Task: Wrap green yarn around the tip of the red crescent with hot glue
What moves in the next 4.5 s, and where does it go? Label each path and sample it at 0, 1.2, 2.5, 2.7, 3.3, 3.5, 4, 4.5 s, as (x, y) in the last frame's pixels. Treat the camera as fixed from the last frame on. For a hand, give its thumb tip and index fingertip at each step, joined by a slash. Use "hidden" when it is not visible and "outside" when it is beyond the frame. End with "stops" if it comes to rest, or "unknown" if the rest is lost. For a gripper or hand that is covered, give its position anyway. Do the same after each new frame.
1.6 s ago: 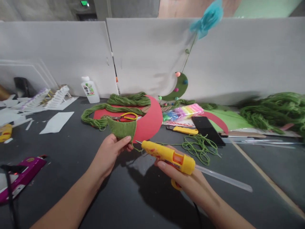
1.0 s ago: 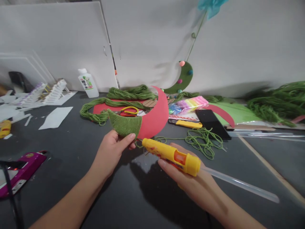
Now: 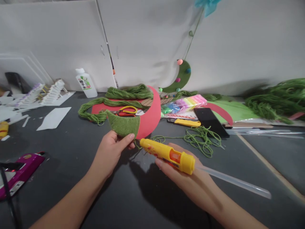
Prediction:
red crescent partly wrapped in green yarn: (143, 125) (143, 126) (144, 133) (144, 133) (145, 133) (145, 134) (144, 134) (142, 141)
yellow hot glue gun: (171, 156) (171, 156) (172, 153) (172, 153) (173, 152) (173, 153) (173, 151) (178, 149)
left hand: (134, 133)/(132, 138) (136, 133)/(134, 133) (135, 135)/(137, 130) (135, 135)/(138, 129) (135, 136)/(135, 135) (135, 136)/(137, 131) (134, 137)/(135, 134) (132, 137)/(132, 133)
right hand: (155, 157)/(163, 164) (157, 159)/(163, 169) (159, 157)/(154, 157) (157, 157)/(156, 159) (159, 156)/(164, 165) (158, 158)/(164, 166) (159, 155)/(165, 165) (162, 151)/(155, 151)

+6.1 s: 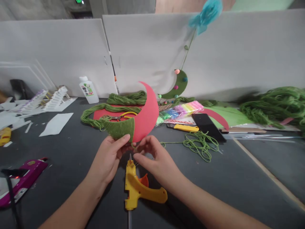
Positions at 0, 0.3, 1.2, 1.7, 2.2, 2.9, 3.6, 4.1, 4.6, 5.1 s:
red crescent partly wrapped in green yarn: (138, 127) (137, 126) (148, 136) (148, 143) (150, 150) (150, 143) (145, 142) (144, 146) (145, 146) (146, 148)
loose strand of green yarn: (202, 144) (196, 143) (198, 143) (200, 141) (202, 140) (176, 153) (201, 139) (199, 142) (202, 142) (202, 142)
left hand: (133, 135)/(134, 131) (131, 134)/(131, 131) (141, 144)/(140, 144) (143, 147)/(142, 145) (143, 153)/(143, 151) (139, 143)/(137, 142) (135, 140)/(131, 138) (133, 140)/(129, 139) (136, 141)/(134, 140) (137, 143)/(137, 141)
right hand: (136, 153)/(141, 148) (136, 153)/(133, 146) (150, 145)/(150, 148) (155, 142)/(156, 146) (158, 142)/(159, 145) (159, 134)/(162, 140) (154, 136)/(157, 141) (151, 139)/(154, 144) (153, 139)/(156, 144) (153, 142)/(156, 146)

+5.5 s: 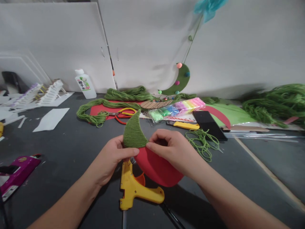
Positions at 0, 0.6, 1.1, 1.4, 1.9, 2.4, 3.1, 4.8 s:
red crescent partly wrapped in green yarn: (144, 154) (148, 141) (144, 146) (140, 155) (139, 158) (139, 162) (141, 157) hidden
loose strand of green yarn: (204, 142) (211, 139) (210, 141) (204, 142) (204, 142) (203, 142) (215, 145) (227, 149)
left hand: (142, 150)/(141, 144) (127, 133)/(125, 141) (134, 138)/(141, 133) (141, 146)/(141, 139) (142, 149)/(141, 142) (142, 151)/(143, 143) (135, 141)/(141, 133) unknown
right hand: (150, 144)/(152, 150) (157, 133)/(161, 140) (152, 139)/(155, 145) (148, 142)/(149, 151) (150, 147)/(149, 154) (150, 150)/(151, 155) (153, 146)/(155, 153) (145, 157)/(139, 137)

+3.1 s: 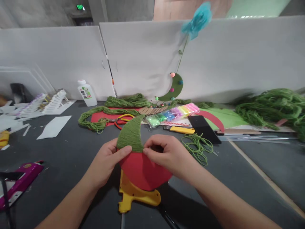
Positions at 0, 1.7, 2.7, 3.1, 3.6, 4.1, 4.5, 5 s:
red crescent partly wrapped in green yarn: (136, 159) hidden (150, 167) (148, 156) (146, 158) stops
loose strand of green yarn: (198, 146) (212, 151) (205, 141) (206, 142) (203, 142) (203, 144) stops
right hand: (147, 149)/(148, 155) (141, 160)/(135, 142) (154, 145)/(152, 146) (154, 139)/(153, 141) (152, 143)/(152, 144) stops

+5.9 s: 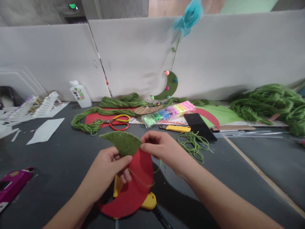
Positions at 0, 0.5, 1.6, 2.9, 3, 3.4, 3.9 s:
red crescent partly wrapped in green yarn: (138, 162) (138, 163) (138, 164) (130, 136) (130, 135) (129, 148) (126, 159)
loose strand of green yarn: (194, 144) (192, 144) (191, 145) (182, 147) stops
left hand: (134, 155)/(132, 161) (134, 155)/(134, 161) (135, 154)/(132, 161) (126, 142)/(124, 155) (126, 143)/(125, 154) (123, 145)/(127, 149) (123, 146)/(126, 138)
right hand: (142, 147)/(142, 147) (139, 150)/(139, 152) (136, 152)/(137, 153) (130, 159)/(128, 161) (131, 157)/(127, 153) (137, 152)/(128, 144) (132, 154)/(130, 148)

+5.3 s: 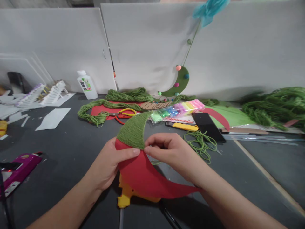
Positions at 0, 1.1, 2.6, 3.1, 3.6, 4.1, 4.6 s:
red crescent partly wrapped in green yarn: (136, 162) (145, 135) (147, 161) (147, 152) (133, 129) (121, 124) (127, 131)
yellow hot glue gun: (127, 191) (127, 191) (127, 191) (127, 191) (127, 191) (125, 185) (165, 154)
loose strand of green yarn: (202, 144) (202, 144) (203, 145) (207, 142) (201, 144) stops
left hand: (142, 150)/(140, 140) (140, 144)/(141, 163) (140, 159)/(136, 167) (140, 150)/(134, 158) (127, 132)/(122, 138) (115, 125)/(113, 129) (123, 130)/(120, 137)
right hand: (145, 149)/(146, 154) (145, 151)/(146, 157) (148, 152)/(150, 151) (150, 141)/(158, 147) (155, 141)/(150, 132) (137, 191)/(131, 182) (153, 163)/(158, 163)

